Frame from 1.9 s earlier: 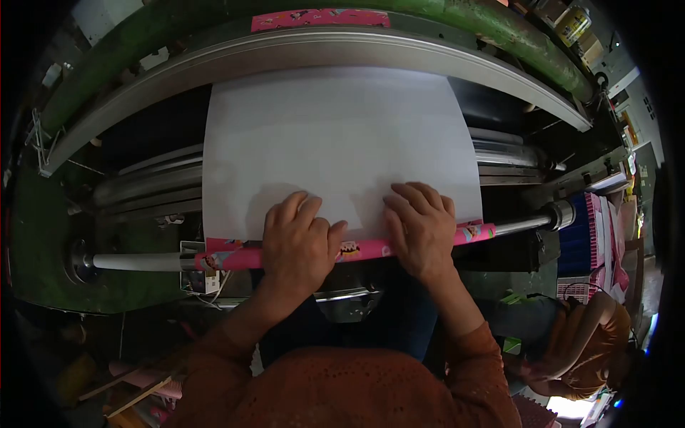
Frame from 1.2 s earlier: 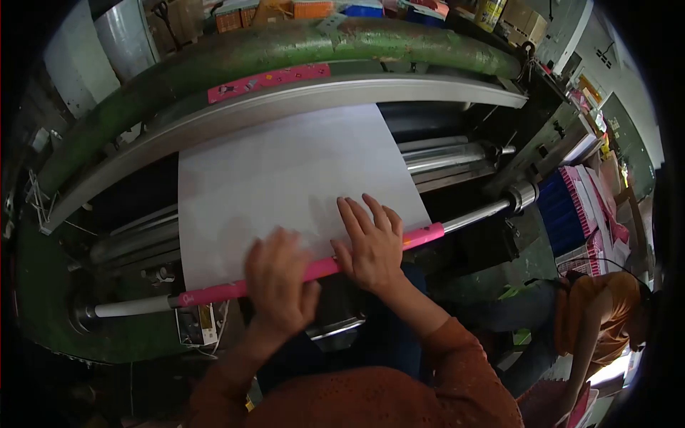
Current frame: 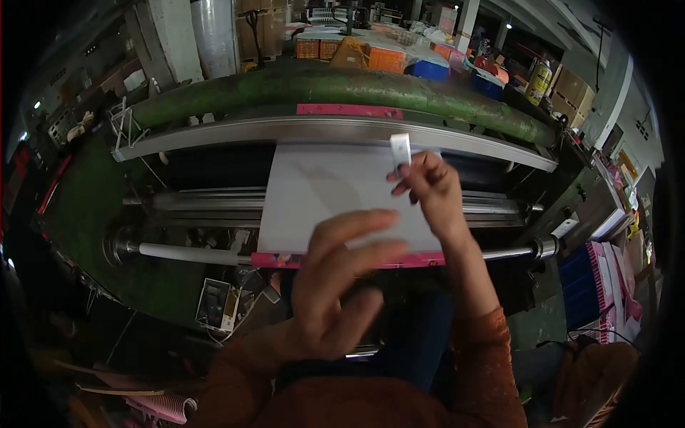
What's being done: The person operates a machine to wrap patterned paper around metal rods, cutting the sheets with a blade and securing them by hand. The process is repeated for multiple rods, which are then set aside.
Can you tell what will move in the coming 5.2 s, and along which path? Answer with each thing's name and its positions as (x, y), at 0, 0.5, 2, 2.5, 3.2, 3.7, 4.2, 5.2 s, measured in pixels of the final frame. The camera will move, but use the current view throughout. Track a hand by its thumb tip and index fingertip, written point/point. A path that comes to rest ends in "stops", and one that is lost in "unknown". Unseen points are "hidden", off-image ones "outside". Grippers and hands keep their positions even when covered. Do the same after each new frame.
small metal cutting blade: (400, 152) (407, 315) (267, 216) (349, 222) (476, 231) (518, 249) (428, 86) hidden
pink patterned paper roll: (353, 260) (353, 260) (306, 251) (344, 246) (466, 249) (547, 240) (559, 352) (559, 352)
white-backed wrapping paper sheet: (348, 193) (348, 193) (348, 193) (348, 193) (348, 193) (348, 193) (348, 193) (360, 214)
left hand: (381, 283)/(393, 248) (367, 301)/(363, 293) (298, 265)/(293, 258) (307, 276)/(297, 258) (382, 269)/(381, 258) (509, 260)/(508, 253) (351, 279)/(349, 277) (275, 279)/(276, 271)
right hand: (402, 169)/(403, 171) (408, 311)/(410, 309) (277, 215)/(278, 213) (270, 216)/(268, 214) (487, 242)/(490, 238) (518, 258)/(518, 259) (431, 85)/(423, 91) (468, 279)/(470, 278)

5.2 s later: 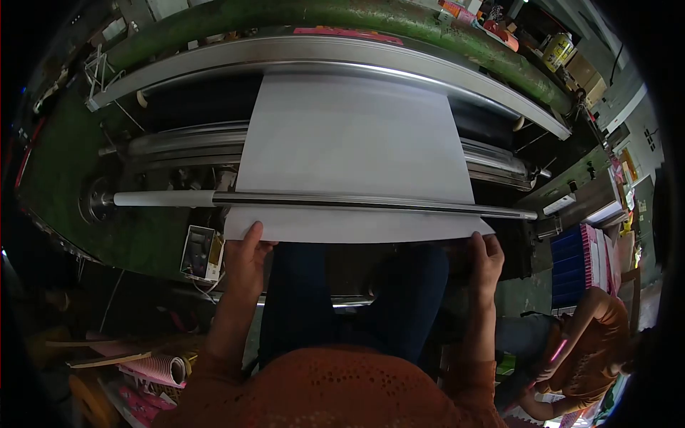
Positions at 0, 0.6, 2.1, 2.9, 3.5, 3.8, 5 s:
small metal cutting blade: hidden hidden hidden (444, 19) (372, 121) (365, 255) (359, 253)
pink patterned paper roll: hidden (350, 197) (362, 219) (358, 215) (358, 209) stops
white-backed wrapping paper sheet: (355, 150) (354, 122) (358, 136) stops
left hand: (255, 221)/(256, 212) (346, 219)/(341, 199) (374, 181)/(365, 157) (352, 254)/(353, 233) (323, 255)/(321, 238) (359, 260)/(360, 254) (338, 256)/(332, 253)
right hand: (473, 235)/(475, 234) (454, 184)/(454, 178) (407, 142)/(412, 122) (427, 148)/(437, 132) (389, 140)/(391, 138) (366, 266)/(368, 262) (367, 255)/(367, 251)

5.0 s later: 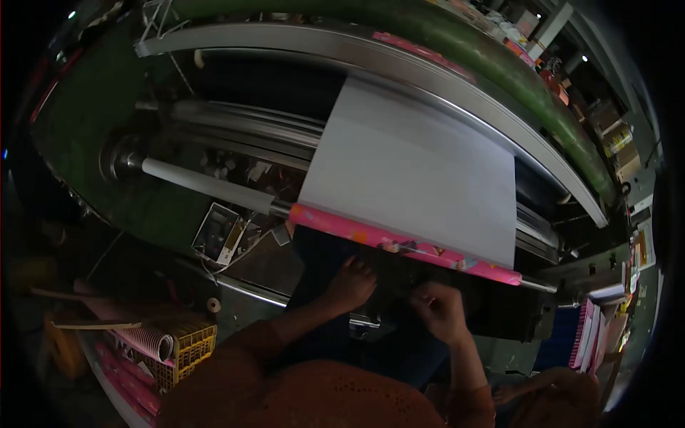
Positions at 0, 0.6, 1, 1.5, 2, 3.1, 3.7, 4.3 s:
small metal cutting blade: (408, 301) (318, 158) (330, 162) (557, 238) (571, 297) hidden hidden hidden
pink patterned paper roll: (405, 246) (384, 237) (425, 240) (454, 264) (573, 293) (556, 419) (556, 419) hidden
white-backed wrapping paper sheet: (420, 169) (420, 169) (420, 169) (420, 169) (420, 169) (422, 171) (428, 184) (427, 161)
left hand: (373, 287)/(367, 282) (352, 233)/(347, 226) (353, 250)/(351, 225) (345, 241)/(360, 221) (535, 293)/(535, 286) (332, 206)/(333, 201) (326, 250)/(329, 248) (406, 272)/(413, 254)
right hand: (414, 302)/(415, 299) (332, 162)/(334, 161) (349, 167)/(348, 164) (560, 246)/(563, 244) (560, 305)/(559, 304) (498, 260)/(492, 254) (509, 300)/(508, 301) (506, 250)/(508, 248)

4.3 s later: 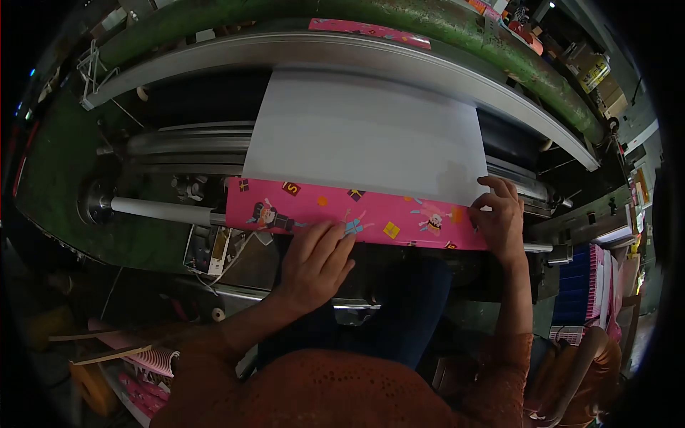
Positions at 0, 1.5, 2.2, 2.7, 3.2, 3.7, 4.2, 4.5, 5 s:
small metal cutting blade: hidden hidden (506, 32) (497, 27) (359, 275) (411, 294) (406, 292) (334, 274) (226, 162)
pink patterned paper roll: (359, 216) (370, 237) (374, 235) (367, 224) (367, 224) (367, 224) (367, 224) (367, 224) (298, 228)
left hand: (349, 258)/(350, 239) (402, 208)/(401, 173) (397, 198)/(405, 162) (329, 275)/(325, 260) (350, 272)/(355, 266) (340, 271)/(337, 259) (343, 273)/(336, 264) (342, 271)/(337, 265) (302, 244)/(289, 220)
right hand: (475, 214)/(477, 211) (426, 169)/(439, 137) (405, 233)/(424, 205) (490, 36)/(487, 52) (367, 284)/(368, 278) (410, 295)/(412, 291) (408, 293)/(409, 291) (358, 269)/(359, 265) (263, 161)/(266, 157)

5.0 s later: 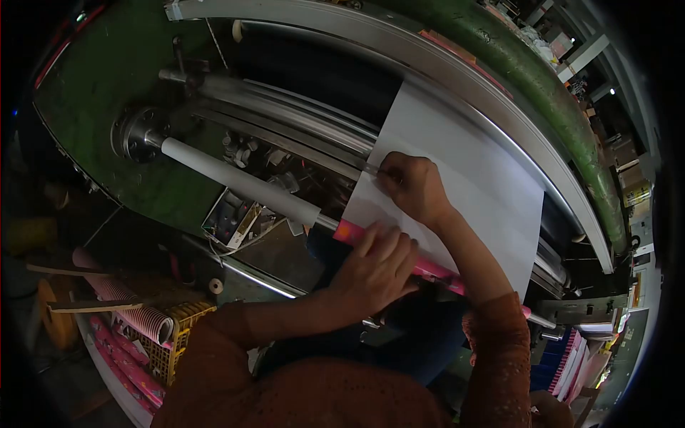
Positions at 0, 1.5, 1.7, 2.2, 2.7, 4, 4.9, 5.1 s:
small metal cutting blade: (370, 169) (568, 336) (583, 303) hidden hidden hidden hidden hidden
pink patterned paper roll: (428, 269) (569, 330) (584, 337) (567, 412) (567, 412) hidden hidden hidden
pink patterned paper roll: hidden hidden hidden hidden hidden (415, 254) (411, 280) (420, 275)
white-backed wrapping paper sheet: (460, 182) (460, 182) (460, 182) (460, 182) (455, 188) (459, 187) (456, 195) (456, 195)
left hand: (412, 279)/(412, 254) (540, 324)/(540, 320) (531, 342)/(537, 334) (416, 256)/(413, 245) (376, 228)/(375, 218) (443, 285)/(452, 264) (467, 256)/(462, 255) (488, 290)/(489, 269)
right hand: (386, 177)/(389, 173) (558, 339)/(558, 339) (573, 307)/(572, 307) (592, 203)/(581, 205) (505, 297)/(503, 290) (513, 287)/(518, 281) (492, 271)/(498, 264) (498, 247)/(514, 227)

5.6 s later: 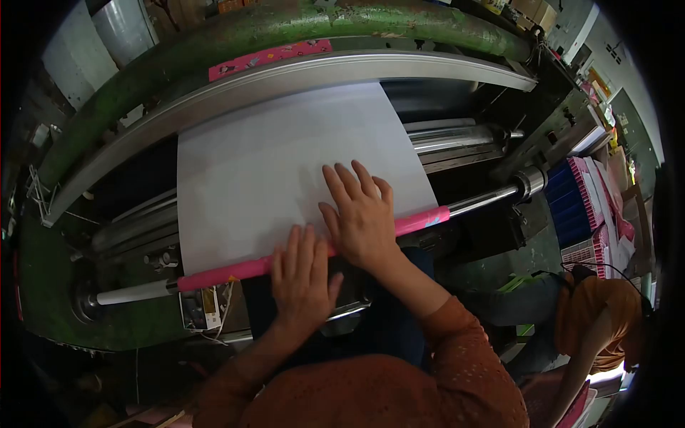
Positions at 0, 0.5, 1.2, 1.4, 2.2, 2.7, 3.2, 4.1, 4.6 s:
small metal cutting blade: (325, 4) (325, 4) (261, 130) (297, 285) (371, 282) (237, 276) (180, 229) (462, 139) (509, 215)
pink patterned paper roll: (319, 251) (317, 245) (314, 237) (314, 237) (314, 237) (314, 237) (279, 260) (331, 250) (504, 190)
left hand: (326, 261)/(311, 231) (332, 302)/(333, 288) (294, 297)/(288, 284) (287, 297)/(287, 285) (305, 296)/(297, 290) (309, 296)/(302, 292) (239, 279)/(221, 264) (232, 275)/(226, 259) (483, 201)/(481, 197)
right hand: (326, 203)/(329, 165) (332, 188)/(339, 157) (283, 150)/(277, 151) (309, 293)/(310, 289) (379, 285)/(381, 283) (254, 274)/(254, 271) (190, 225)/(191, 222) (471, 148)/(471, 147) (507, 225)/(507, 225)

